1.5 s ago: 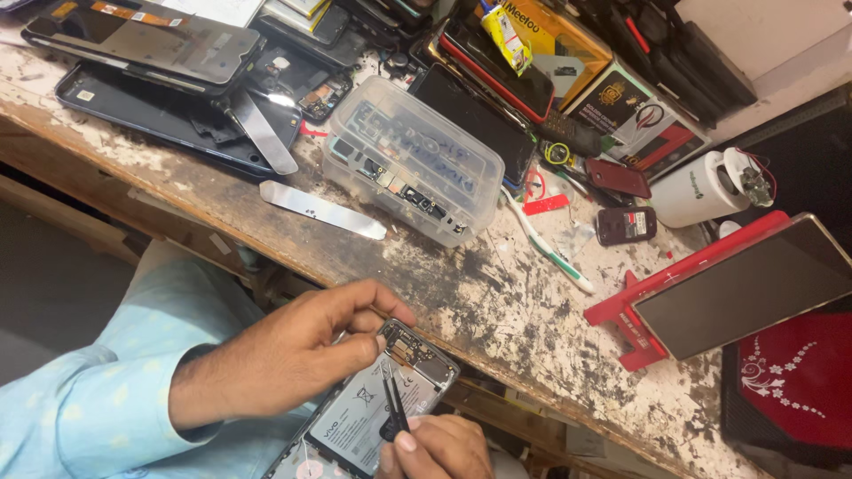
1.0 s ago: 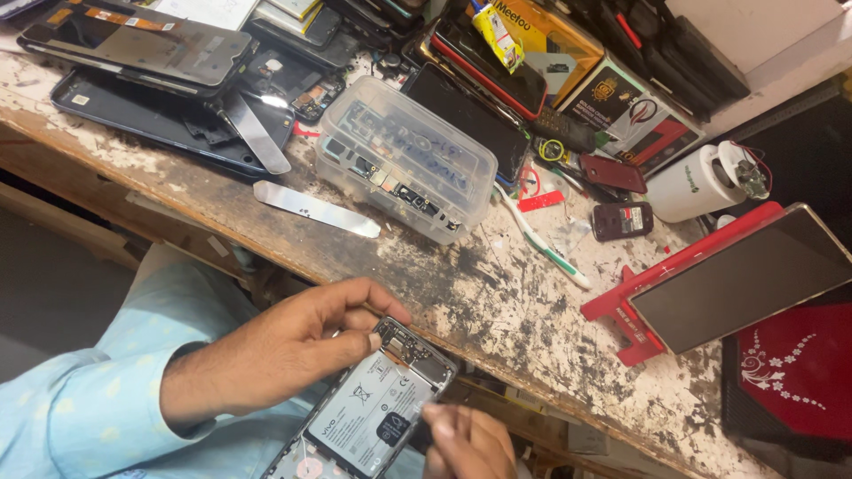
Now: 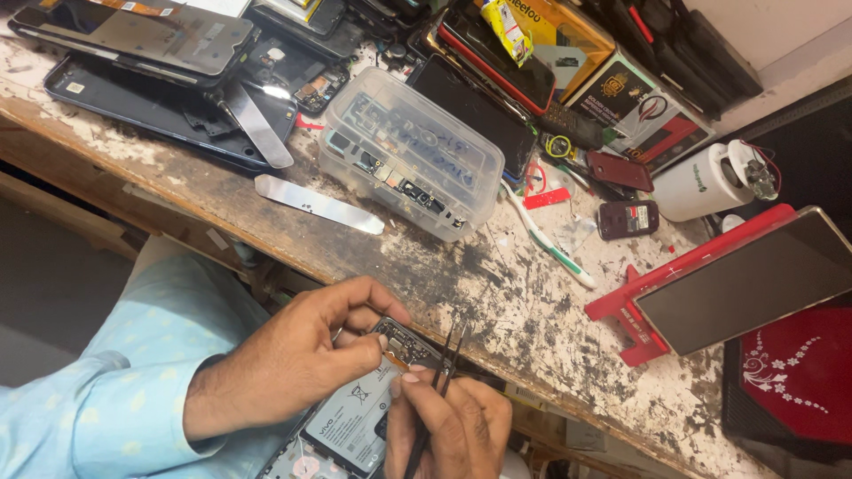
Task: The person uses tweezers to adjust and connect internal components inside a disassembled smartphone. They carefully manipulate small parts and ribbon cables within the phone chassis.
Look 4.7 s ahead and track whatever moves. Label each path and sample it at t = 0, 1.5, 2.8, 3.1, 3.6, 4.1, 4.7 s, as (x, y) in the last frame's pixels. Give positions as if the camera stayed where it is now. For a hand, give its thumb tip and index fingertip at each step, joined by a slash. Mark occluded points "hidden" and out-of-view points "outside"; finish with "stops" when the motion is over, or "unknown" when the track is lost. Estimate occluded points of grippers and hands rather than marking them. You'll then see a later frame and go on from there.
opened smartphone chassis with battery: (357, 412) (369, 412) (375, 412) stops
black tweezers: (435, 399) (464, 410) (467, 381) (468, 392) stops
left hand: (376, 355)/(406, 323) (381, 348)/(419, 322) (382, 344)/(424, 327) stops
right hand: (398, 386)/(409, 381) (423, 378)/(442, 382) (445, 353)/(452, 350) (445, 365)/(452, 363) (442, 374)/(451, 370) stops

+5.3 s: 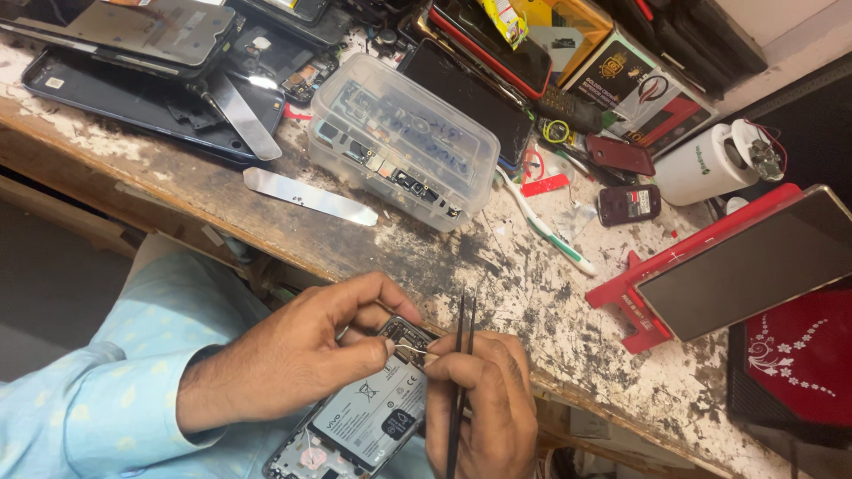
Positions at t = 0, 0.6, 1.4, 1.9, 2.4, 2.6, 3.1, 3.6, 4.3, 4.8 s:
black tweezers: (459, 386) (450, 389) (432, 393) (433, 391) (439, 392) (445, 394) (443, 397) (448, 398) (447, 390) (445, 386)
right hand: (430, 362)/(439, 364) (420, 371)/(429, 369) (410, 373)/(414, 369) (410, 372)/(416, 370) (410, 366)/(421, 377) (414, 365)/(428, 382) (412, 372)/(425, 390) (414, 368)/(431, 388) (417, 359)/(430, 376) (416, 360)/(429, 374)

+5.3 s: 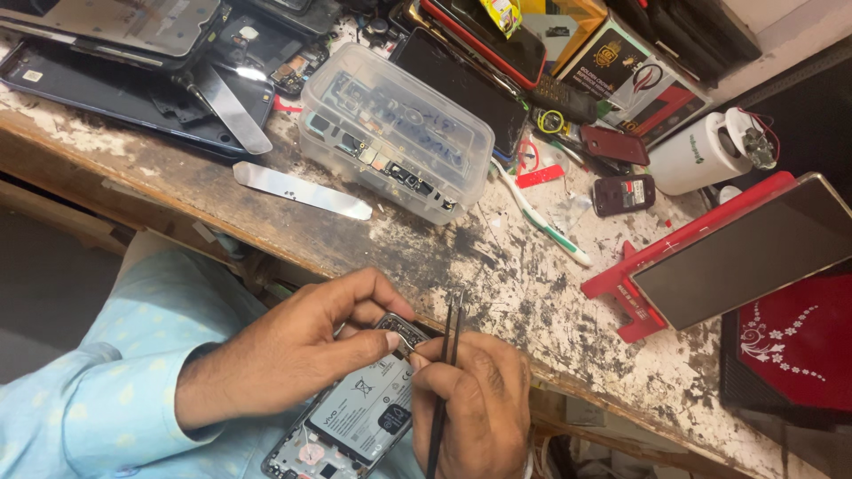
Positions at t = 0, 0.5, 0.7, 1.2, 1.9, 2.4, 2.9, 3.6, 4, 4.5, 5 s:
opened smartphone chassis with battery: (358, 402) (352, 402) (350, 399) (360, 402) (360, 396) (359, 396) (356, 398) (354, 386) (372, 386) (386, 384) (384, 383)
black tweezers: (443, 382) (436, 382) (456, 389) (474, 391) (469, 379) (466, 381) (464, 374) (485, 377) (470, 413) (480, 409) (474, 400)
left hand: (388, 342)/(407, 319) (385, 340)/(398, 318) (384, 337)/(396, 311) (394, 342)/(401, 320) (394, 342)/(401, 310) (396, 342)/(396, 317) (389, 346)/(392, 323) (384, 332)/(385, 311) (389, 328)/(401, 303) (398, 327)/(417, 315) (396, 328)/(419, 316)
right hand: (412, 360)/(425, 375) (406, 358)/(417, 376) (424, 360)/(442, 372) (424, 360)/(456, 357) (422, 353)/(450, 348) (416, 359)/(449, 349) (413, 356)/(443, 348) (479, 376)/(470, 359) (459, 402)/(470, 381) (458, 390)/(465, 383) (452, 380)/(461, 376)

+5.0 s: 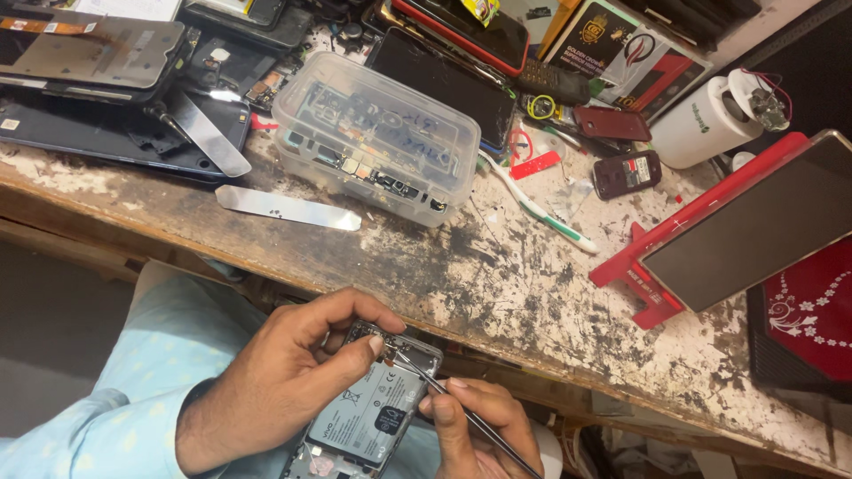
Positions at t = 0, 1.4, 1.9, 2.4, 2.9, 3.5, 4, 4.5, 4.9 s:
opened smartphone chassis with battery: (362, 408) (360, 414) (358, 415) (345, 424) (344, 429) (343, 432) (340, 434) stops
black tweezers: (469, 414) (477, 416) (477, 423) (456, 394) (451, 377) (446, 379) stops
left hand: (371, 349)/(396, 333) (373, 354)/(398, 330) (372, 354)/(394, 336) (366, 363)/(391, 345) (361, 370)/(394, 350) (358, 376)/(386, 353) (356, 376)/(382, 353) (354, 374)/(376, 349) (349, 374)/(372, 349)
right hand: (444, 394)/(453, 389) (446, 394)/(456, 387) (448, 397)/(461, 387) (401, 377)/(443, 344) (395, 388)/(425, 332) (379, 387)/(414, 337) (379, 386)/(416, 343) stops

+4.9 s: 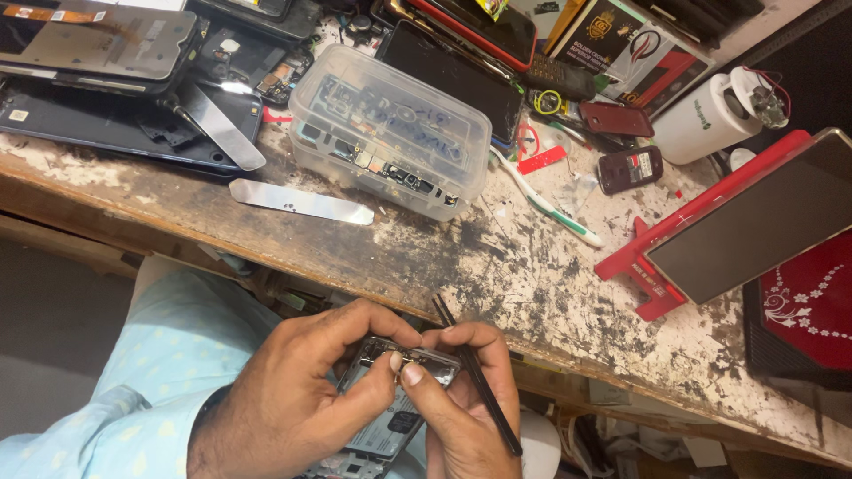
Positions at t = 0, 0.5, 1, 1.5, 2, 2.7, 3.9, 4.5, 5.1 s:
opened smartphone chassis with battery: (377, 420) (372, 423) (370, 429) (370, 430) (374, 427) (361, 410) (333, 411) stops
black tweezers: (477, 373) (473, 373) (471, 379) (474, 384) (477, 382) (473, 371) (435, 352) stops
left hand: (394, 366)/(411, 342) (386, 368)/(402, 341) (385, 372)/(401, 347) (386, 376)/(401, 349) (389, 374)/(405, 346) (362, 362)/(409, 328) (337, 369)/(386, 327) (332, 358)/(385, 328) (342, 360)/(385, 330)
right hand: (411, 373)/(445, 337) (407, 373)/(443, 339) (403, 379)/(442, 344) (406, 379)/(445, 348) (409, 375)/(449, 348) (422, 360)/(447, 331) (382, 348)/(403, 313) (380, 339)/(399, 306) (372, 344)/(395, 311)

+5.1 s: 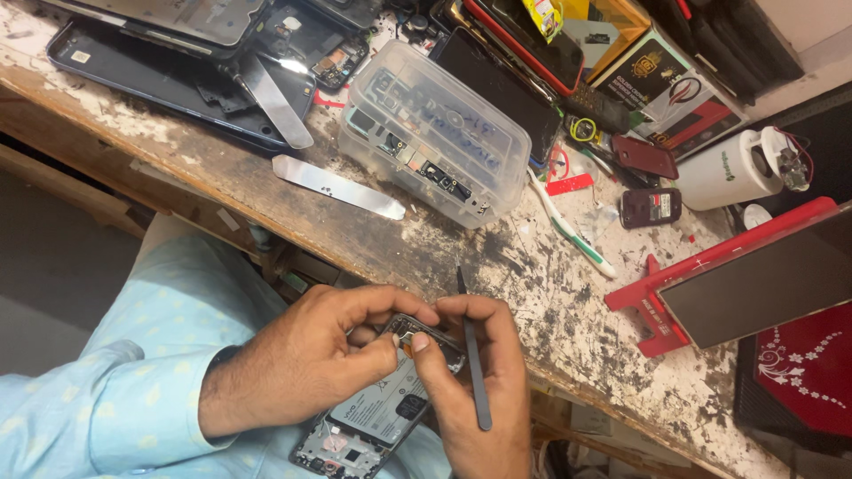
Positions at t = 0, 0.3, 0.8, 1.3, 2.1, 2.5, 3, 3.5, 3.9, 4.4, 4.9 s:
black tweezers: (474, 350) (473, 345) (466, 339) (474, 343) (475, 340) (477, 342) (475, 344) (484, 352) (555, 385) (503, 404) (507, 389)
right hand: (418, 338)/(442, 309) (415, 334)/(439, 306) (413, 331)/(435, 301) (422, 335)/(444, 304) (425, 333)/(448, 303) (429, 332)/(447, 302) (423, 333)/(445, 306) (447, 337)/(457, 316) (548, 379)/(547, 344) (478, 383)/(480, 370) (477, 376)/(481, 357)

